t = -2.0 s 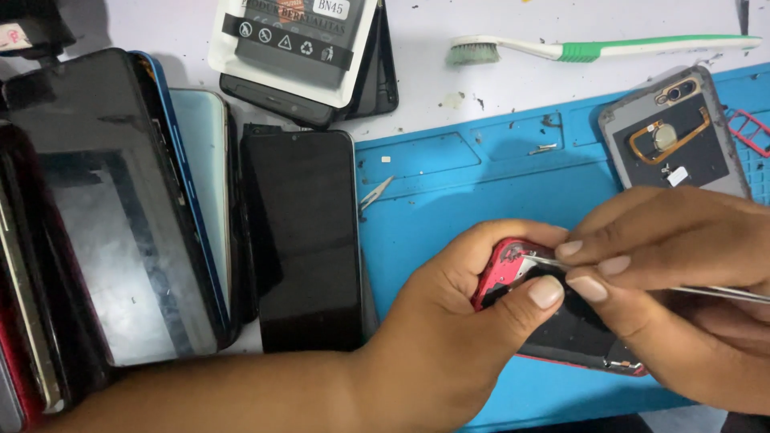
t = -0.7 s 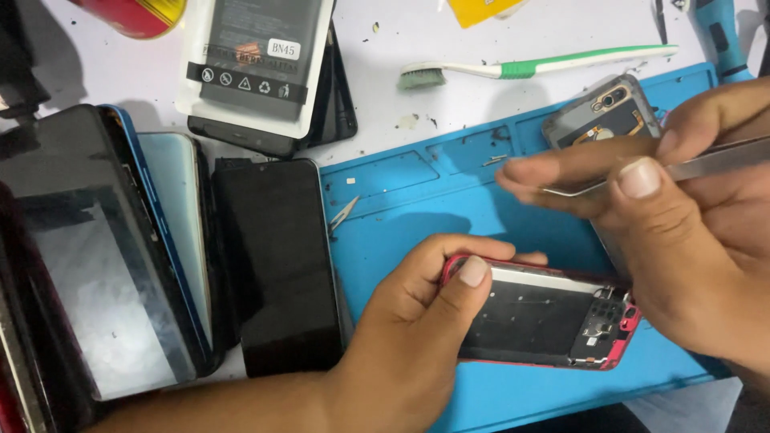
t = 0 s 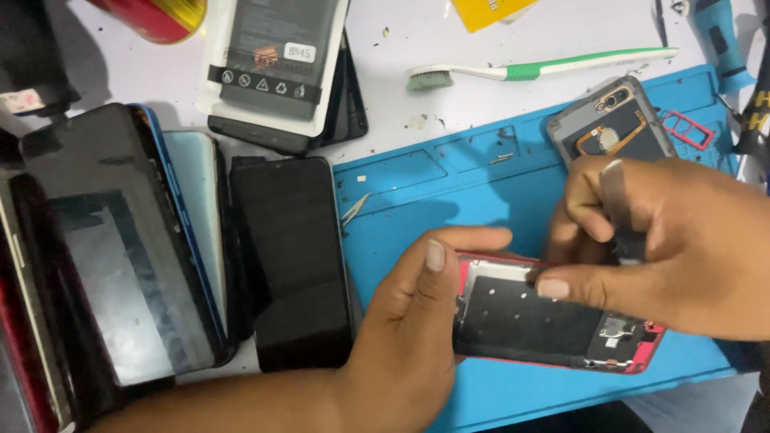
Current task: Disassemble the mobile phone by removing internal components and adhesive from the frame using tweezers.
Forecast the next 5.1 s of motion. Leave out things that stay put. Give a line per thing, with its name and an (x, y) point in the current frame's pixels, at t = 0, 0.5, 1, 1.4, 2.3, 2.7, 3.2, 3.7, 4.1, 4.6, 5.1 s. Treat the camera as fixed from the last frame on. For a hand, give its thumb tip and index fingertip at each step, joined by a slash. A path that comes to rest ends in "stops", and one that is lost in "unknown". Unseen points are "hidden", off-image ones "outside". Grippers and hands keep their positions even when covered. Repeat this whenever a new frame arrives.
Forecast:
red phone frame: (553, 315) (552, 312) (560, 314) (564, 317) (584, 325) (589, 328) (592, 323) (550, 294) (523, 302) (505, 292) (501, 287)
curved metal tweezers: (618, 210) (650, 195) (668, 203) (664, 199) (648, 200) (662, 188) (628, 245) (594, 304) (556, 310) (599, 303) (596, 301)
left hand: (437, 248)/(505, 245) (467, 291)/(503, 250) (477, 281)/(509, 244) (469, 285)/(508, 258) (452, 262)/(506, 256) (418, 251)/(486, 267) (535, 337)/(551, 279) (530, 320)/(537, 246) (539, 340)/(543, 243) (529, 314)/(540, 243) (531, 301)/(542, 242)
right hand: (540, 282)/(610, 249) (549, 276)/(636, 236) (548, 282)/(639, 242) (550, 282)/(639, 238) (557, 278)/(637, 240) (574, 284)/(647, 227) (691, 162)/(676, 162) (591, 324)/(599, 317) (564, 324)/(563, 316) (541, 308)/(544, 293) (532, 301)/(543, 295)

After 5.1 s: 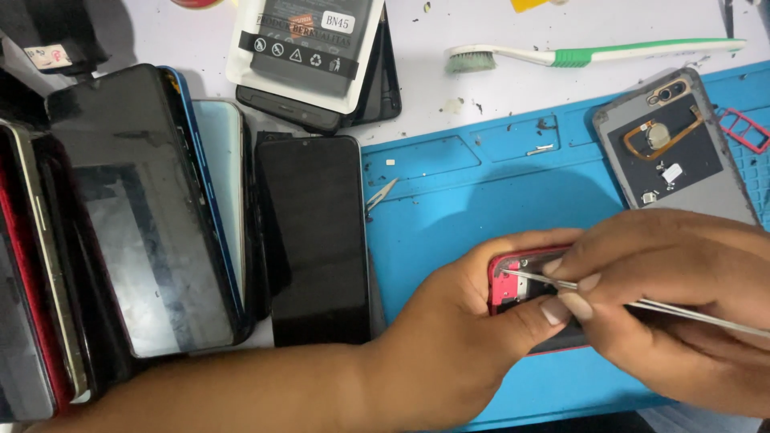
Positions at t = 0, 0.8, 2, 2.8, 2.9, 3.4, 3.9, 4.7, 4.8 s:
red phone frame: (537, 284) (534, 280) (541, 285) (531, 289) (522, 284) (524, 289) (521, 287) (533, 287) (538, 287)
curved metal tweezers: (650, 306) (641, 312) (661, 300) (650, 317) (643, 332) (646, 327) (650, 363) (669, 293) (672, 288)
left hand: (573, 300)/(582, 240) (574, 296)/(585, 236) (575, 297)/(586, 234) (580, 309)/(591, 242) (582, 315)/(591, 245) (578, 314)/(586, 244) (567, 303)/(576, 238) (571, 298)/(573, 237) (573, 296)/(573, 237)
right hand: (574, 301)/(588, 295) (566, 311)/(570, 300) (579, 293)/(601, 288) (559, 301)/(569, 321) (565, 311)/(566, 316) (564, 305)/(564, 300) (570, 295)/(555, 297) (563, 269)/(561, 277) (568, 265)/(570, 273)

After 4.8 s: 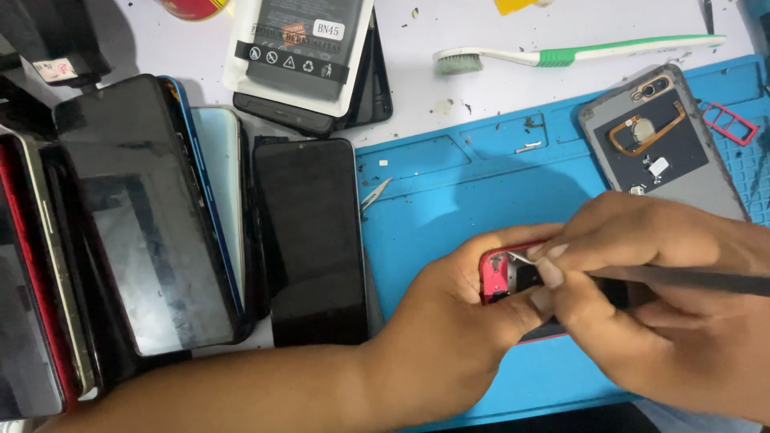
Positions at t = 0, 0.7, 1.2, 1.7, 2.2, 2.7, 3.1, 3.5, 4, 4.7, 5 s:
red phone frame: (527, 280) (607, 245) (565, 260) (545, 214) (538, 212) (536, 211) (536, 211) (539, 212) (538, 215) (551, 216) (552, 215)
curved metal tweezers: (650, 275) (736, 203) (669, 275) (648, 306) (571, 339) (615, 322) (573, 337) (628, 338) (626, 336) (651, 282) (660, 230)
left hand: (559, 288)/(562, 232) (545, 306)/(554, 222) (536, 399)/(544, 248) (556, 355)/(554, 190) (532, 359)/(546, 174) (522, 349)/(564, 180) (528, 353)/(565, 184) (525, 345)/(562, 175) (523, 349)/(552, 175) (530, 351)/(551, 182) (530, 352)/(547, 188)
right hand: (553, 257)/(554, 264) outside/(723, 198) (644, 293)/(671, 247) (600, 331)/(600, 304) (574, 352)/(580, 343) (570, 333)/(584, 318) (563, 350)/(572, 342) (558, 339)/(571, 332) (560, 326)/(567, 320) (558, 284)/(582, 273) (624, 247)/(633, 235)

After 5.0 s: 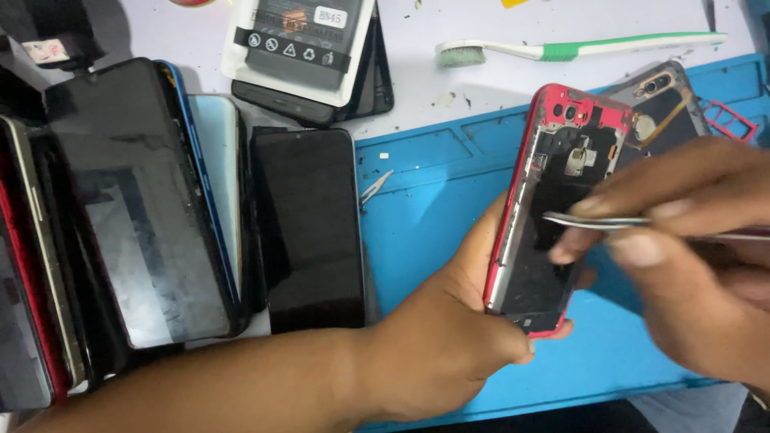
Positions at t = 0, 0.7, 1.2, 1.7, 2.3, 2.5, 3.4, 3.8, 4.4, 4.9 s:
curved metal tweezers: (668, 226) (633, 293) (650, 244) (660, 214) (650, 252) (667, 243) (646, 285) (635, 308) (659, 227) (653, 253)
left hand: (533, 347)/(551, 184) (527, 338)/(550, 178) (534, 340)/(555, 179) (523, 344)/(561, 197) (523, 342)/(553, 189) (521, 342)/(556, 193) (525, 346)/(568, 192) (528, 335)/(548, 183) (530, 342)/(561, 188) (529, 340)/(565, 188)
right hand: (630, 243)/(640, 231) (561, 286)/(555, 284) (549, 241)/(570, 235) (701, 233)/(668, 193) (556, 259)/(579, 256) (566, 242)/(583, 247) (574, 292)/(597, 272) (567, 304)/(575, 303) (574, 218)/(587, 215) (557, 258)/(584, 256)

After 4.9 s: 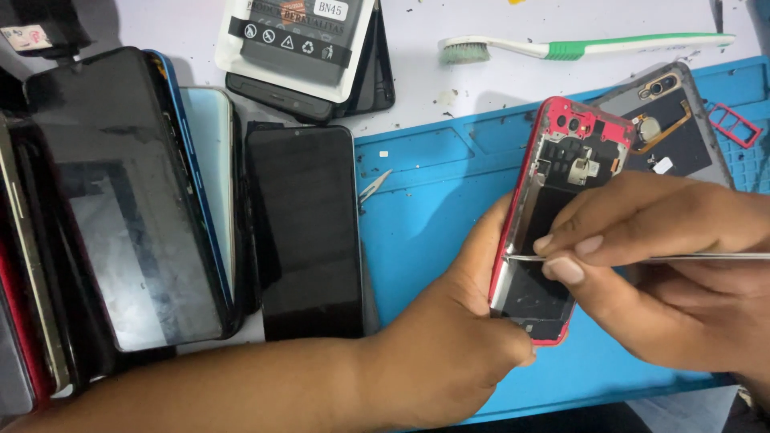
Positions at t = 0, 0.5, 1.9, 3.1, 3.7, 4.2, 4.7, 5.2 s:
red phone frame: (553, 216) (559, 221) (549, 221) (560, 231) (562, 233) (570, 216) (566, 239) (561, 234)
curved metal tweezers: (656, 257) (685, 210) (609, 254) (676, 247) (665, 232) (667, 304) (685, 218) (664, 303)
left hand: (528, 345)/(566, 189) (536, 348)/(575, 197) (540, 347)/(562, 188) (549, 342)/(561, 172) (549, 342)/(566, 177) (555, 343)/(569, 181) (552, 343)/(564, 181) (569, 339)/(560, 201)
right hand: (557, 260)/(585, 260) (601, 205)/(646, 189) (715, 256)/(656, 249) (589, 268)/(626, 250) (575, 247)/(585, 277) (576, 304)/(573, 303) (592, 245)/(619, 232) (596, 308)/(584, 305)

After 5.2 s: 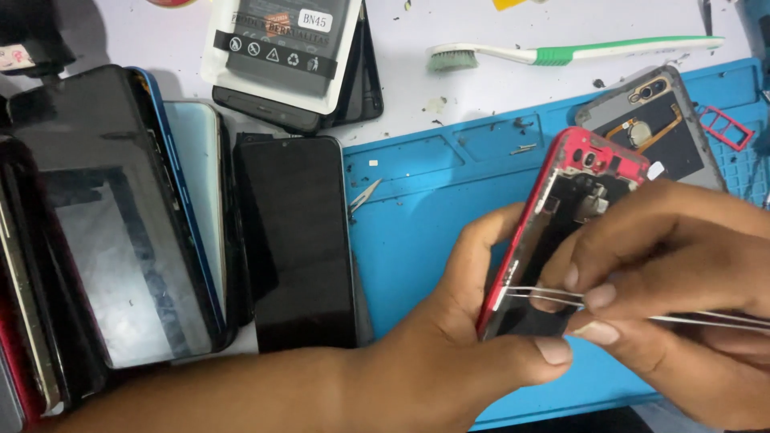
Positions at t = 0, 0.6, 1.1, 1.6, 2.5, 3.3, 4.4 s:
red phone frame: (551, 247) (546, 250) (546, 249) (535, 248) (542, 246) (544, 244) (548, 245)
curved metal tweezers: (656, 316) (580, 300) (563, 271) (629, 319) (643, 293) (652, 286) (658, 296)
left hand: (558, 356)/(551, 211) (541, 309)/(547, 175) (534, 295)/(542, 185) (549, 312)/(555, 179) (549, 321)/(543, 184) (546, 318)/(544, 184) (556, 326)/(558, 186)
right hand: (588, 321)/(576, 318) (565, 318)/(583, 317) (565, 288)/(587, 279) (548, 319)/(568, 308) (566, 295)/(580, 286) (557, 279)/(584, 277) (564, 296)/(591, 284)

